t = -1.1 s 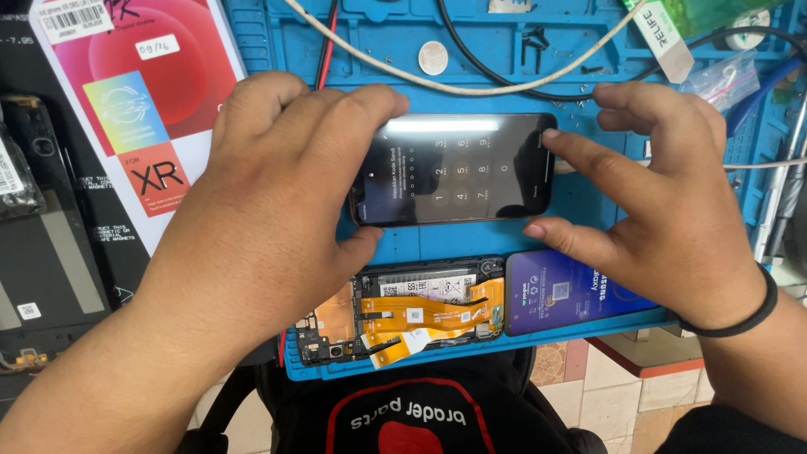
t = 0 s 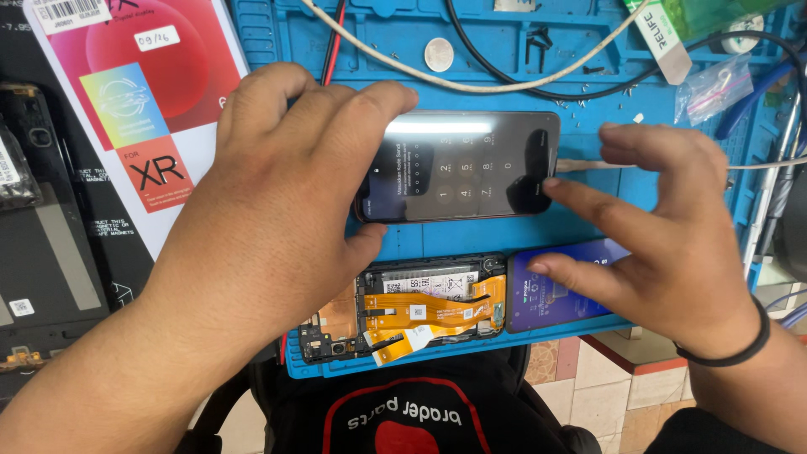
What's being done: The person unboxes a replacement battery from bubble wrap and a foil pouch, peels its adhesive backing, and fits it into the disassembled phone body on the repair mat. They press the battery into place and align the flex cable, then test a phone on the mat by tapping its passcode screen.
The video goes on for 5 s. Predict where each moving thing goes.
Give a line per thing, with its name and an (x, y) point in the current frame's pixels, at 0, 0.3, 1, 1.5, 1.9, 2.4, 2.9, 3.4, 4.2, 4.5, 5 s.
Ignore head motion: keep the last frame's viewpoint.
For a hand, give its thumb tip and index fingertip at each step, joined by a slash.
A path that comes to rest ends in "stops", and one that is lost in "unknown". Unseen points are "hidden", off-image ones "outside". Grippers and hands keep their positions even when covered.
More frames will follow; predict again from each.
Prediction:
left hand: (367, 235)/(402, 98) (366, 230)/(402, 101) (366, 232)/(397, 93) (365, 230)/(396, 84) (360, 223)/(387, 30) (354, 223)/(393, 22) (358, 230)/(401, 46) (358, 220)/(404, 49) (364, 236)/(397, 55) stops
right hand: (541, 265)/(559, 188) (543, 268)/(566, 187) (440, 248)/(441, 138) (412, 280)/(400, 169) (396, 261)/(385, 148) (412, 302)/(393, 194) (429, 321)/(405, 228) (430, 320)/(404, 227) (565, 301)/(564, 212) (545, 307)/(544, 213) (541, 296)/(547, 206)

